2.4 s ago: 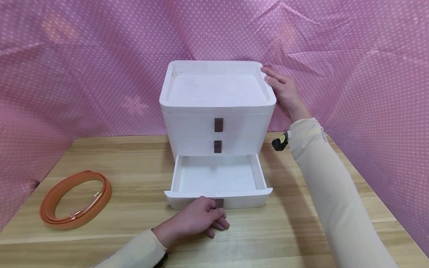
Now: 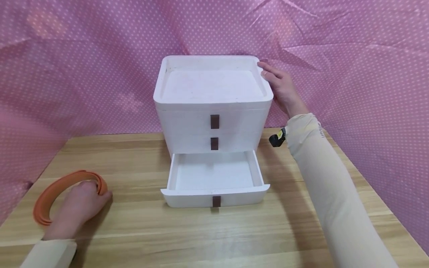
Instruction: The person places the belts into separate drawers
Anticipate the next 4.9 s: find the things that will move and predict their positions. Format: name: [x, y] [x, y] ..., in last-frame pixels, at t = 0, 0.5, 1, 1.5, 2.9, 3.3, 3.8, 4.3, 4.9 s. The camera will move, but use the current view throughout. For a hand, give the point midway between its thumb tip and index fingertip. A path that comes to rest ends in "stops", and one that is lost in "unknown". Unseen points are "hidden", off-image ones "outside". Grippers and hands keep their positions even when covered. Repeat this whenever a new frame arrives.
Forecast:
coiled orange belt: [70, 197] [70, 198] [75, 189] [93, 171] [140, 166] [157, 169] [171, 170] [186, 172] [196, 172]
left hand: [102, 193] [98, 195] [98, 191] [108, 182] [146, 184] [160, 188] [172, 189] [186, 192] [197, 192]

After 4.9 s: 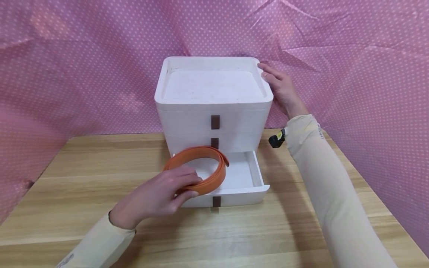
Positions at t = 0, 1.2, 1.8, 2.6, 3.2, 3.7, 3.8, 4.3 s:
coiled orange belt: [196, 171] [208, 173] [213, 171] stops
left hand: [197, 192] [207, 193] [212, 186] [211, 182] [212, 186] stops

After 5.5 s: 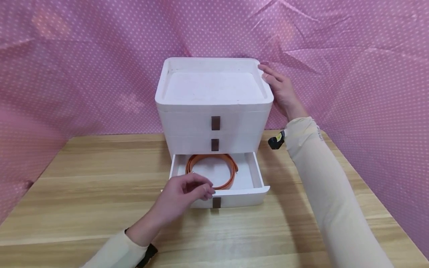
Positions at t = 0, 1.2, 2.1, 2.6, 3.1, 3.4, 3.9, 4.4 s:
left hand: [209, 188] [212, 214] [214, 209] [214, 207] [214, 204] stops

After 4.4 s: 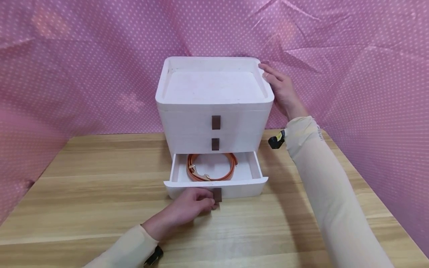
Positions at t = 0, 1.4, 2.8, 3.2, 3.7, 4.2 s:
left hand: [212, 202] [214, 196] [213, 195] [213, 194] stops

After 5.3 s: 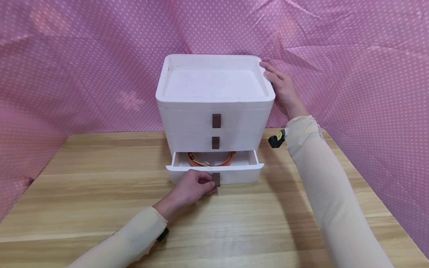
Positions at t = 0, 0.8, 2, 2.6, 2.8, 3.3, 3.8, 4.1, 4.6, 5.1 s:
left hand: [212, 185] [211, 184] [210, 180] [210, 179] [211, 179] [211, 179] [211, 177] [211, 176] stops

